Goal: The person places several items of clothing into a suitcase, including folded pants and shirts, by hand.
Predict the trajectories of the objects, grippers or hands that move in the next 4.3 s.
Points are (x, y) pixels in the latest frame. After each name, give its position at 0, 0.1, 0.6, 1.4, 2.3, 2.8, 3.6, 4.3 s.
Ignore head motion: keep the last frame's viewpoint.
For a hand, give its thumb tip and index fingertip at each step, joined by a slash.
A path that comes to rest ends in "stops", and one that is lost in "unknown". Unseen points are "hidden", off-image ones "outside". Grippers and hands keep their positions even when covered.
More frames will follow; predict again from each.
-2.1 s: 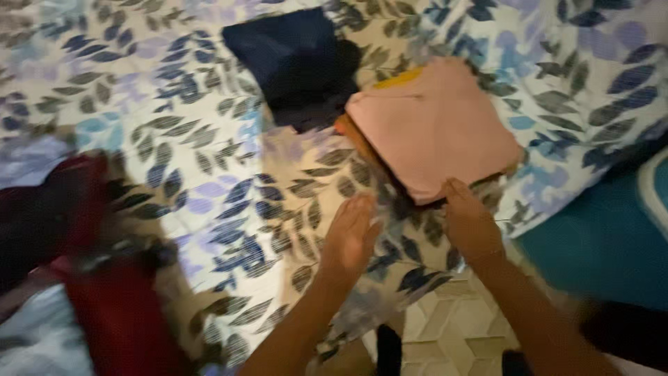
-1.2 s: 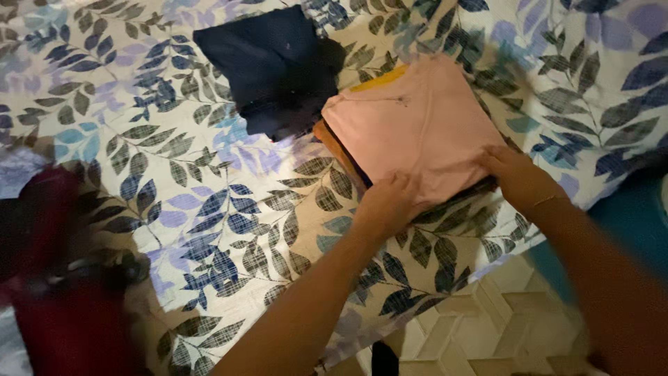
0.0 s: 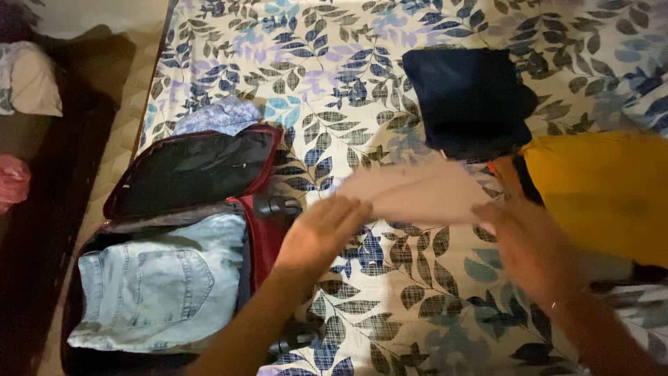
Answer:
pink t-shirt: (415, 194) (406, 203) (394, 259) (392, 253) (393, 271) (392, 269) (392, 264) (389, 250)
left hand: (353, 226)/(365, 207) (343, 267)/(357, 246) (347, 305)/(352, 303) (354, 295)/(355, 288) (374, 296)/(374, 294) (360, 308)/(364, 304) (353, 283)/(365, 273) (363, 249)/(364, 236)
right hand: (496, 230)/(480, 210) (480, 258)/(466, 243) (445, 319)/(438, 308) (445, 308)/(435, 295) (431, 312)/(426, 299) (436, 311)/(423, 298) (427, 279)/(418, 265) (426, 259)/(417, 237)

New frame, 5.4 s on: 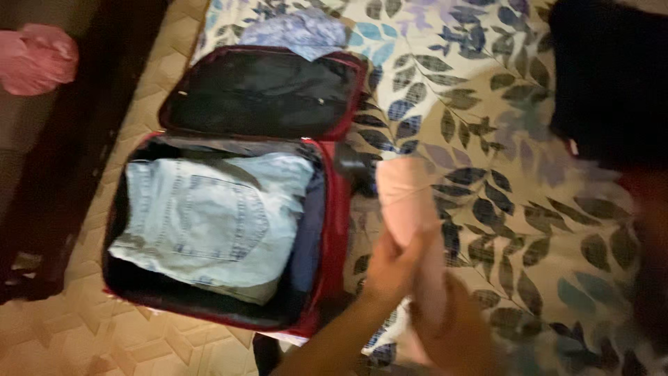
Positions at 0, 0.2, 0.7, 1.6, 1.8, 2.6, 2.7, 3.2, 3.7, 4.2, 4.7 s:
pink t-shirt: (417, 235) (316, 237) (286, 198) (301, 192) (299, 184) (321, 177) (315, 170) (296, 215) stops
folded light blue jeans: (212, 221) (212, 221) (212, 221) (212, 221) (212, 221) (212, 221) (212, 221) (204, 202) (210, 198) (208, 186) (191, 199)
left hand: (420, 232)/(410, 216) (330, 215)/(313, 202) (322, 172)/(320, 170) (333, 196)/(318, 164) (338, 239)/(326, 205) (341, 262)/(336, 229) (332, 264)/(332, 244) (211, 273)/(238, 227) (232, 239)/(247, 208) (195, 226)/(218, 203) (213, 244)/(196, 199)
right hand: (410, 305)/(430, 265) (320, 302)/(344, 264) (260, 271)/(280, 220) (279, 281)/(298, 239) (275, 233)/(289, 196) (316, 201)/(323, 163) (304, 205)/(310, 165) (253, 284)/(256, 223) (269, 253)/(258, 212) (264, 248)/(231, 206) (219, 263)/(237, 208)

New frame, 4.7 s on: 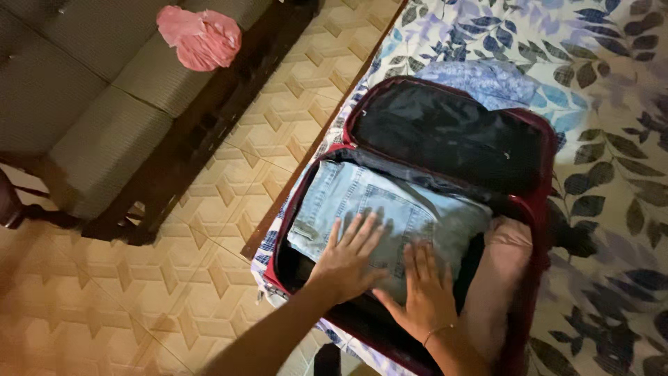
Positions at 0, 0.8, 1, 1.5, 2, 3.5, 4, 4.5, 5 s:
left hand: (386, 276)/(381, 226) (489, 292)/(497, 254) outside outside outside outside outside outside outside
right hand: (378, 293)/(407, 244) (486, 313)/(512, 280) outside outside outside outside outside outside outside

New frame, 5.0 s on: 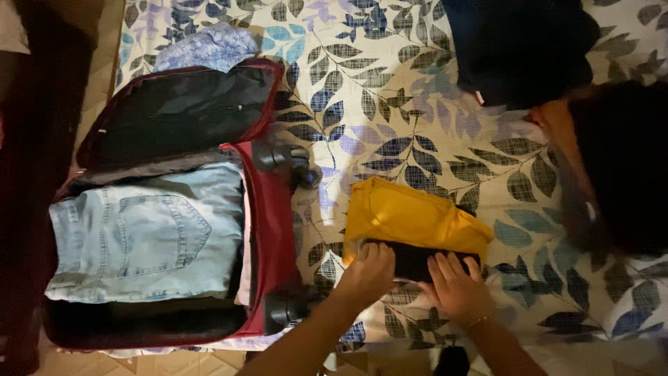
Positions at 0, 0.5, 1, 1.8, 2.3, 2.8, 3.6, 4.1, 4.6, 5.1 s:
yellow and black t-shirt: (415, 232) (411, 224) (418, 221) (322, 215) (235, 209) (245, 211) (255, 197) (241, 211) (255, 212) (213, 213)
left hand: (393, 271)/(380, 254) (391, 245)/(382, 232) (401, 228)/(415, 200) (321, 255)/(291, 191) (270, 254)/(234, 213) (258, 216)/(236, 183) (286, 254)/(266, 221) (265, 247)/(254, 213) (277, 226)/(259, 199) (232, 221)/(221, 190)
right hand: (428, 284)/(428, 257) (432, 247)/(431, 230) (420, 226)/(428, 213) (328, 230)/(355, 187) (223, 263)/(234, 224) (239, 253)/(249, 218) (249, 204)/(259, 165) (227, 227)/(229, 195) (271, 293)/(274, 262) (263, 231)/(271, 194)

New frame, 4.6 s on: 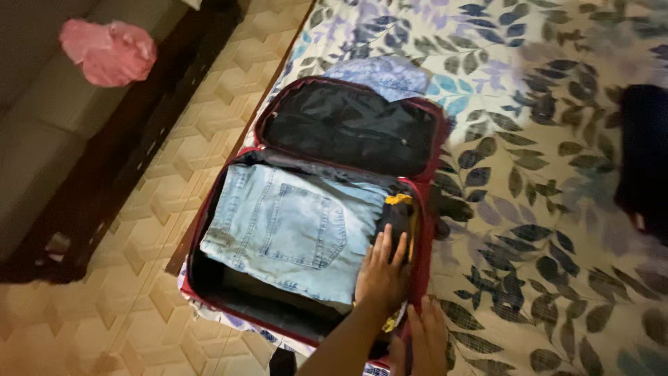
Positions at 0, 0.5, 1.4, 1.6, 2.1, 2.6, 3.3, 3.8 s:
yellow and black t-shirt: (395, 245) (414, 252) hidden hidden hidden hidden (500, 337) (500, 337)
left hand: (410, 267)/(402, 234) (429, 266)/(425, 232) outside outside outside outside (647, 243)/outside outside/(556, 362)
right hand: (398, 335)/(413, 307) (452, 288)/(470, 255) outside outside outside outside outside outside

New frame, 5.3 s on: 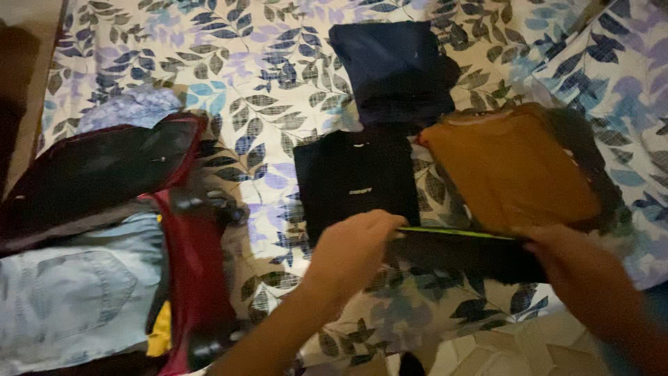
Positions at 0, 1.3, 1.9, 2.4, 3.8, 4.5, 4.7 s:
black t-shirt with large lettering: (470, 254) (378, 257) (379, 252) (375, 254) (363, 241) (374, 223) (318, 226)
left hand: (391, 237)/(401, 220) (329, 302)/(336, 292) (339, 304)/(345, 292) (350, 295)/(350, 287) (349, 247)/(344, 245) (358, 246)/(351, 206) (302, 255)/(281, 204)
right hand: (534, 254)/(523, 234) (418, 301)/(419, 300) (415, 302)/(403, 284) (399, 281)/(391, 268) (384, 261)/(376, 240) (376, 219)/(406, 192) (313, 230)/(335, 196)

